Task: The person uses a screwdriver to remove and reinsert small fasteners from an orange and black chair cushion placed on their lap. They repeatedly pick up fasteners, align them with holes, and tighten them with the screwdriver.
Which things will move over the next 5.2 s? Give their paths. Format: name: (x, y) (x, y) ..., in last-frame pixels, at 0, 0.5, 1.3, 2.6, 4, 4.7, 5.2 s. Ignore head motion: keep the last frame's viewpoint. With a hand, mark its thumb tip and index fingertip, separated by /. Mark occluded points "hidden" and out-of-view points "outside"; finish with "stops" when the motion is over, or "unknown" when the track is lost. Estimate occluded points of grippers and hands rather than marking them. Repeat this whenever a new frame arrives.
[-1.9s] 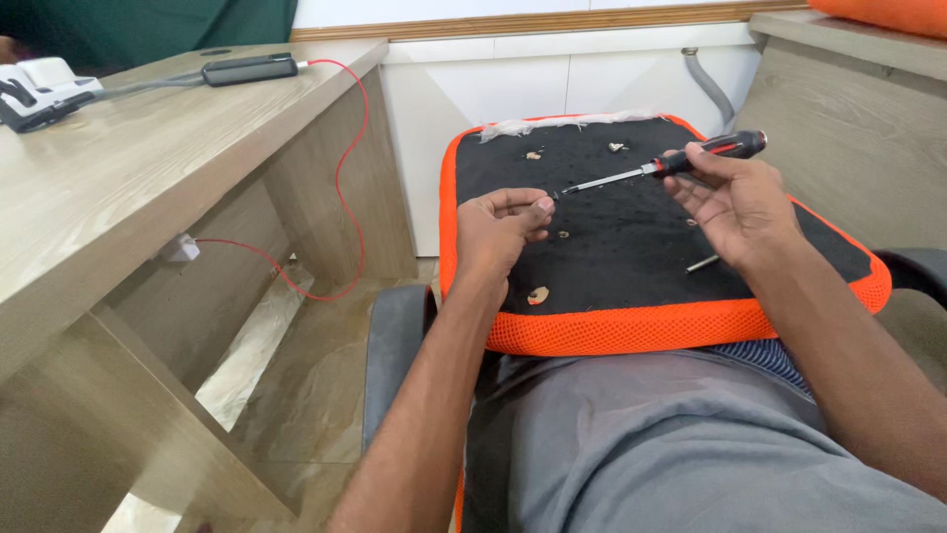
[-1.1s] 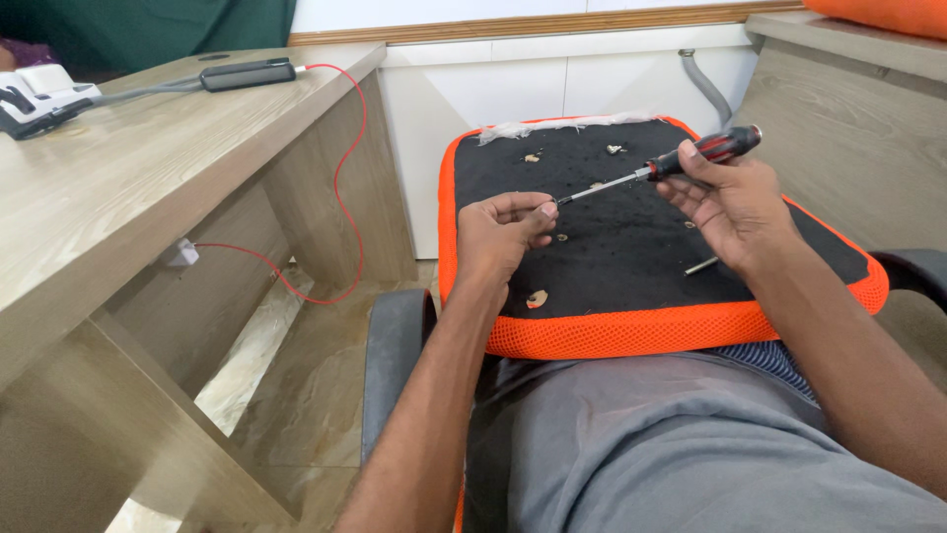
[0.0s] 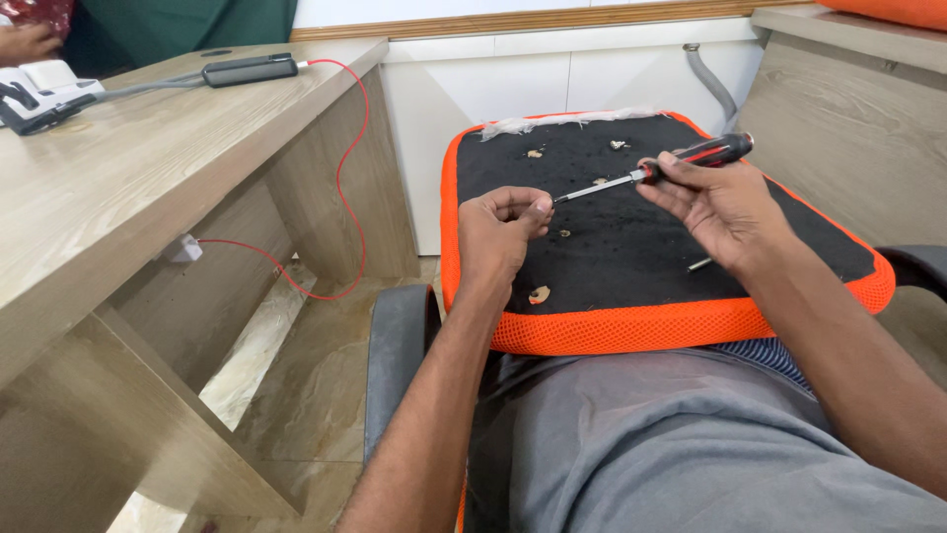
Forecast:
red and black screwdriver: (654, 170) (657, 175) (655, 167) (675, 214) (678, 209) (679, 197) (675, 199)
left hand: (549, 199)/(548, 198) (549, 203)/(545, 199) (546, 204)/(542, 198) (664, 179)/(657, 187) (673, 193)/(665, 188) stops
right hand: (671, 153)/(670, 152) (657, 154)/(668, 160) (661, 150)/(662, 135) (676, 187)/(683, 217) outside outside outside

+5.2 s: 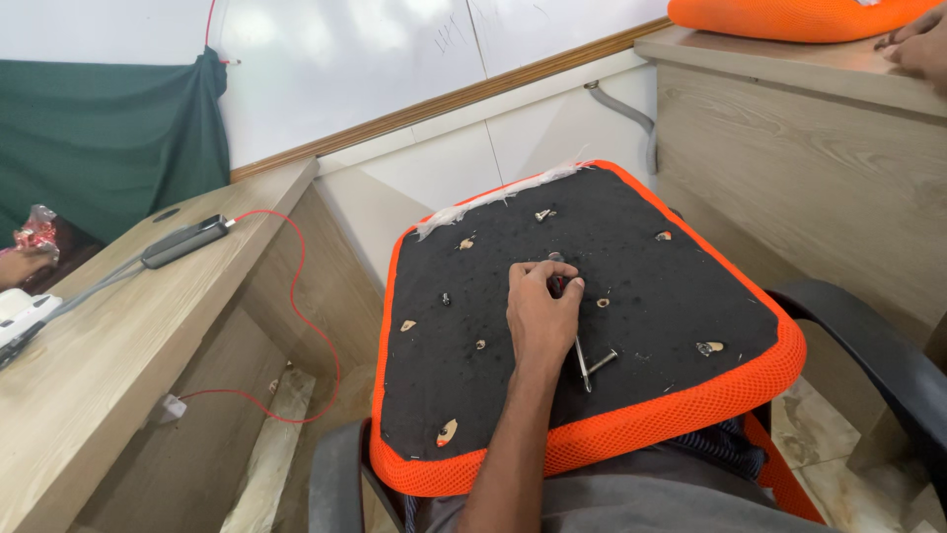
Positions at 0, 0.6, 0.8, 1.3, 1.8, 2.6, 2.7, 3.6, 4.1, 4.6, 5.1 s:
red and black screwdriver: (565, 314) (561, 316) (553, 337) stops
small dark screw: hidden (623, 152) (570, 232) (564, 254) (569, 253) (569, 252) (568, 251) hidden hidden (574, 249) (570, 250)
left hand: (579, 282)/(574, 276) (578, 270)/(554, 253) (582, 263)/(547, 233) (576, 260)/(566, 245) (577, 260)/(571, 248) (572, 261)/(571, 245) (569, 257)/(571, 245) (567, 252)/(566, 255) (564, 246)/(554, 261) (578, 256)/(571, 244) (558, 251)/(559, 250)
right hand: (881, 50)/(882, 36) (643, 154)/(638, 143) (590, 227)/(579, 219) (590, 240)/(583, 242) (590, 235)/(588, 238) (590, 237)/(586, 238) (591, 237)/(587, 239) (588, 237)/(581, 240) (588, 243)/(587, 241) (596, 234)/(589, 235) (589, 236)/(581, 235)

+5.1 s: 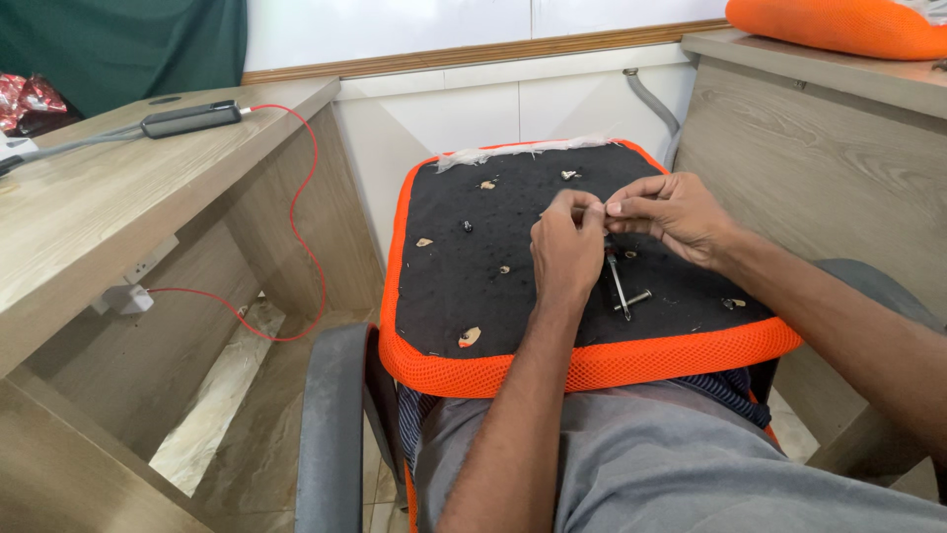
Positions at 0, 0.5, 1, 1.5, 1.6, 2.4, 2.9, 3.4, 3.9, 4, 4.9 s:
small dark screw: (602, 212) (598, 212) (595, 219) hidden hidden hidden (572, 231) (575, 224) (565, 232) (581, 220) (776, 83)
left hand: (594, 206)/(593, 208) (590, 206)/(583, 221) (584, 217)/(578, 228) (574, 219)/(569, 217) (570, 222)/(568, 222) (566, 218)/(565, 219) (564, 228)/(571, 239) (575, 257)/(571, 250) (557, 228)/(548, 215) (557, 231)/(549, 218) (463, 332)/(462, 321)
right hand: (621, 203)/(613, 202) (611, 217)/(605, 210) (605, 220)/(600, 215) (588, 223)/(583, 220) (588, 224)/(582, 220) (585, 213)/(584, 216) (585, 220)/(580, 219) (588, 219)/(586, 213) (577, 235)/(564, 223) (575, 234)/(565, 223) (795, 83)/(790, 79)

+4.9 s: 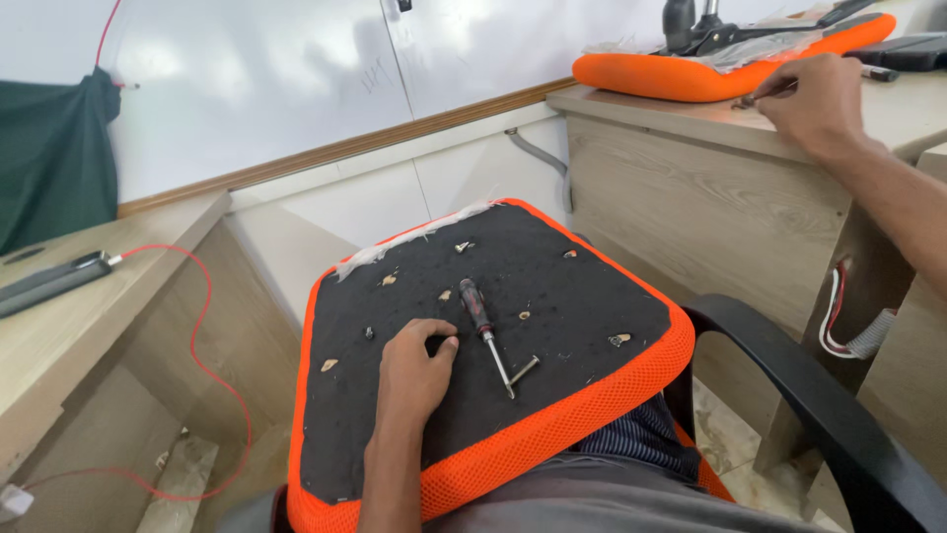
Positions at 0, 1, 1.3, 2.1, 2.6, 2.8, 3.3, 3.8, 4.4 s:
red and black screwdriver: (485, 332) (485, 332) (494, 330) (574, 272) (566, 256) (557, 266) (546, 275) (629, 252) (639, 233)
small black screw: hidden hidden hidden (461, 301) (421, 362) (413, 369) (409, 369) (431, 356) (431, 356)
long silver bolt: (524, 370) (524, 370) (524, 370) (524, 370) (524, 370) (524, 370) (524, 370) (631, 334) (630, 302)
left hand: (452, 339)/(451, 328) (501, 306)/(506, 300) (493, 288)/(494, 278) (483, 278)/(478, 276) (459, 321)/(457, 310) (449, 337)/(448, 336) (437, 344)/(455, 330) (400, 307)/(388, 295) (454, 296)/(436, 285)
right hand: (768, 101)/(764, 97) (525, 263)/(517, 258) (515, 289)/(506, 270) (580, 225)/(577, 230) (590, 199)/(583, 195) (580, 208)/(578, 200) (571, 218)/(573, 203) (618, 206)/(624, 210) (650, 181)/(649, 191)

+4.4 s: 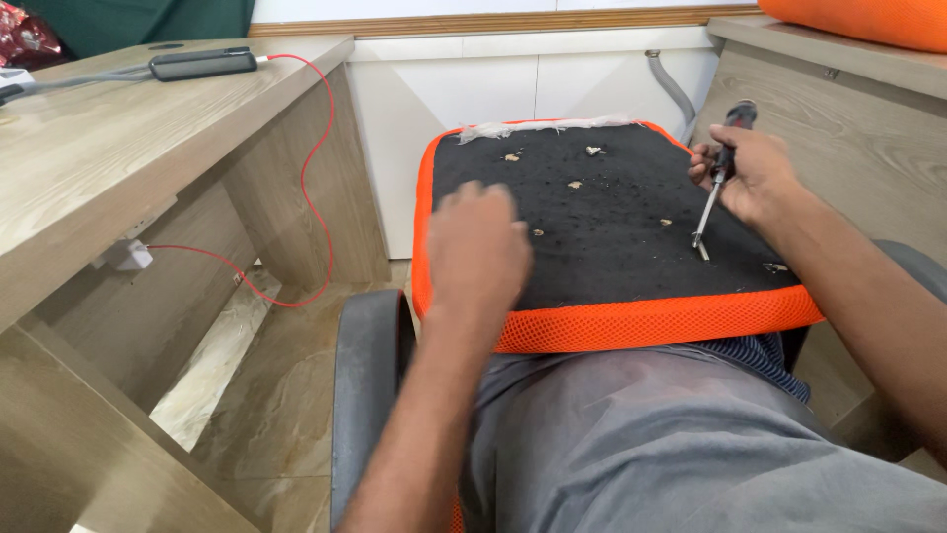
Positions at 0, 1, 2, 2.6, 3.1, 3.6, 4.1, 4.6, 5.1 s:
red and black screwdriver: (721, 173) (771, 181) (745, 134) (639, 135) (608, 132) (604, 129) (596, 126) (585, 127) (582, 127)
orange and black chair cushion: (601, 231) (601, 231) (605, 215) stops
small black screw: (525, 268) (525, 268) (525, 268) (525, 268) (553, 248) stops
long silver bolt: (700, 247) (623, 227) (626, 199) (626, 199) hidden hidden hidden hidden hidden
left hand: (520, 231)/(501, 218) (604, 212)/(593, 195) (464, 237)/(458, 241) (535, 227)/(528, 227) (558, 255)/(549, 236) (559, 256)/(552, 237) (560, 256)/(553, 234) (562, 233)/(560, 235) (568, 228)/(559, 223)
right hand: (717, 131)/(714, 142) (732, 153)/(729, 164) (697, 139)/(708, 147) (633, 68)/(630, 94) (600, 61)/(609, 89) (607, 67)/(586, 81) (582, 122)/(571, 111) (594, 137)/(562, 127) (578, 146)/(562, 140)

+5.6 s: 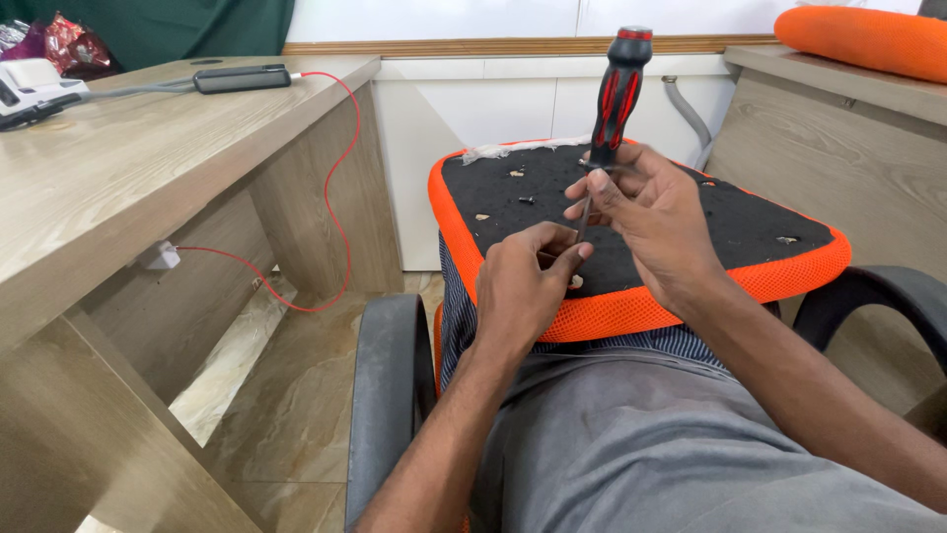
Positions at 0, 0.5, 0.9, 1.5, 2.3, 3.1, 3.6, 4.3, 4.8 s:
red and black screwdriver: (602, 152) (589, 157) (636, 161) (635, 163) (648, 163) (695, 181) (674, 169) (665, 169) (660, 168)
left hand: (586, 247)/(579, 244) (580, 246)/(574, 249) (628, 240)/(622, 241) (617, 244)/(616, 247) (622, 242)/(623, 242) (636, 239)/(642, 245) (630, 238)/(639, 246) (619, 266)/(624, 247) (617, 260)/(624, 242)
right hand: (595, 175)/(588, 161) (580, 208)/(566, 205) (628, 208)/(618, 203) (627, 212)/(623, 211) (639, 204)/(619, 205) (658, 190)/(630, 195) (673, 194)/(634, 186) (654, 208)/(644, 203) (647, 206)/(642, 201)

